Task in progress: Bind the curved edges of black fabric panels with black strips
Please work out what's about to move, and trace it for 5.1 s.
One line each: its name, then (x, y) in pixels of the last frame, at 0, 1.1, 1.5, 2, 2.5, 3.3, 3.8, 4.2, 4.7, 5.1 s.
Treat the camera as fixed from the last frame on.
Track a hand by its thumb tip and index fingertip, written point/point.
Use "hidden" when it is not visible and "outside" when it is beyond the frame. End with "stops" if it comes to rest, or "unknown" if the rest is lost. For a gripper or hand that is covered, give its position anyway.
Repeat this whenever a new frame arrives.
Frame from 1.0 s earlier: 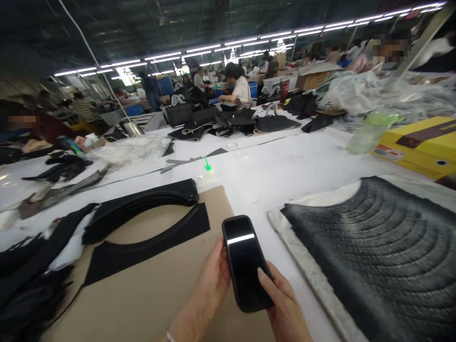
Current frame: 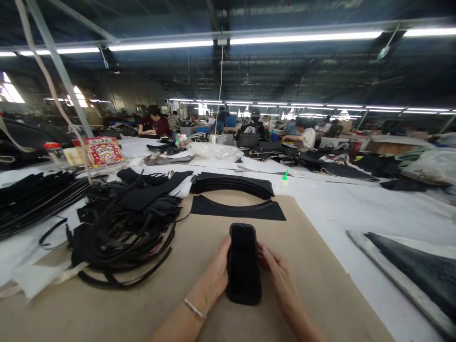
black smartphone: (244, 263) (247, 263) (248, 264) (257, 279) (251, 269) (252, 269) (250, 269) stops
left hand: (235, 232)/(244, 237) (239, 237)/(247, 239) (240, 238)/(248, 240) (247, 245)/(256, 248) (241, 241)/(250, 243) (243, 242)/(249, 242) (241, 241)/(247, 241) stops
right hand: (262, 248)/(253, 241) (252, 258)/(251, 239) (249, 265)/(252, 242) (272, 243)/(260, 244) (256, 252)/(252, 238) (247, 265)/(259, 233) (244, 270)/(260, 234) (242, 277)/(259, 234) (254, 262)/(249, 239) (254, 268)/(250, 241)

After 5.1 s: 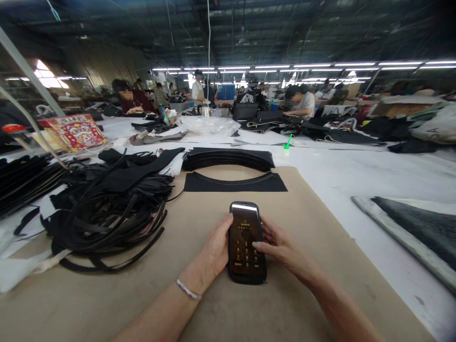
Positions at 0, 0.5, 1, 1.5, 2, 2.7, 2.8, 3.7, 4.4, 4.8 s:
right hand: (254, 244)/(248, 215) (254, 255)/(248, 212) (256, 238)/(248, 211) (257, 230)/(251, 211) (258, 226)/(250, 211) (259, 224)/(250, 213) (259, 224)/(250, 214) (259, 224)/(251, 215) (257, 228)/(251, 218) (255, 228)/(252, 219)

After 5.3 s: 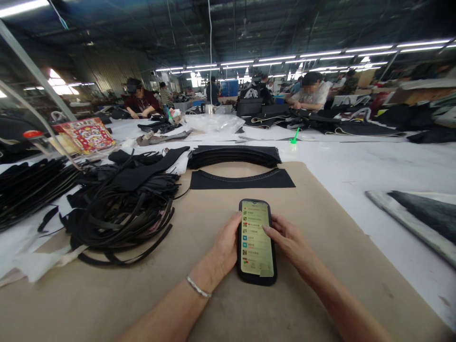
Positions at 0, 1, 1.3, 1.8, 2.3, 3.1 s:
black smartphone: (256, 241) (257, 242) (258, 242) (258, 242) (248, 230) (248, 228)
left hand: (244, 213)/(254, 215) (246, 213)/(255, 216) (247, 213)/(255, 215) (247, 213)/(255, 215) (235, 207)/(247, 208) (233, 205)/(247, 205)
right hand: (263, 224)/(259, 217) (265, 223)/(257, 213) (263, 223)/(258, 214) (263, 223)/(258, 214) (264, 221)/(255, 222) (263, 223)/(251, 224)

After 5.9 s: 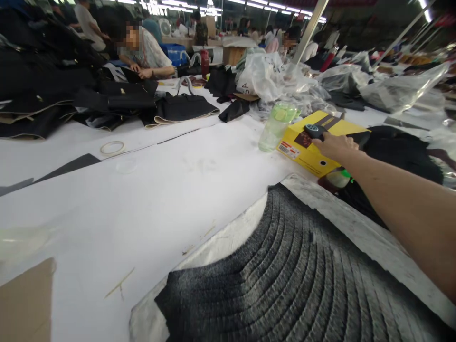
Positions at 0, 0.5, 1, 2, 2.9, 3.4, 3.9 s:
right hand: (313, 141)/(324, 140) outside unknown

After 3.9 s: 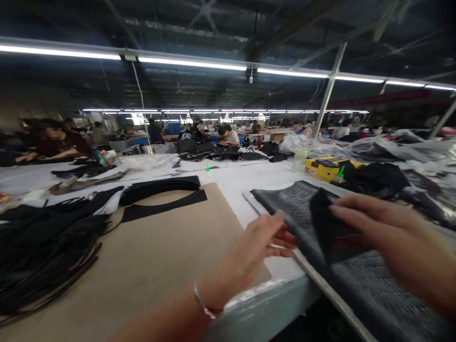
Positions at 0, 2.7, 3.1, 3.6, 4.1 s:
curved black fabric panel: (328, 226) (118, 301) stops
narrow black binding strip: hidden hidden hidden (52, 259) (67, 247)
left hand: (286, 214)/(292, 229) (60, 259)/(59, 263) (53, 259)/(55, 260) (45, 258)/(47, 261) (57, 260)/(64, 253)
right hand: (321, 206)/(316, 208) (127, 268)/(122, 265) (63, 251)/(57, 251) (56, 247)/(60, 254) (72, 229)/(79, 236)

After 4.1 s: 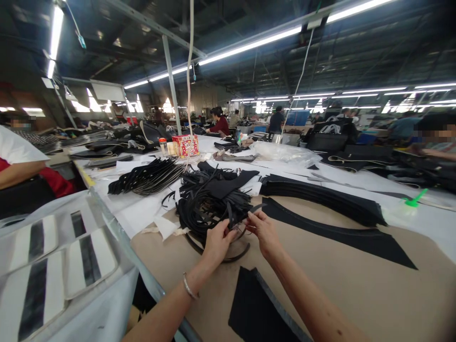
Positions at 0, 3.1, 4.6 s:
curved black fabric panel: (260, 315) (260, 315) outside
narrow black binding strip: (240, 223) hidden outside
left hand: (232, 230)/(235, 225) outside outside

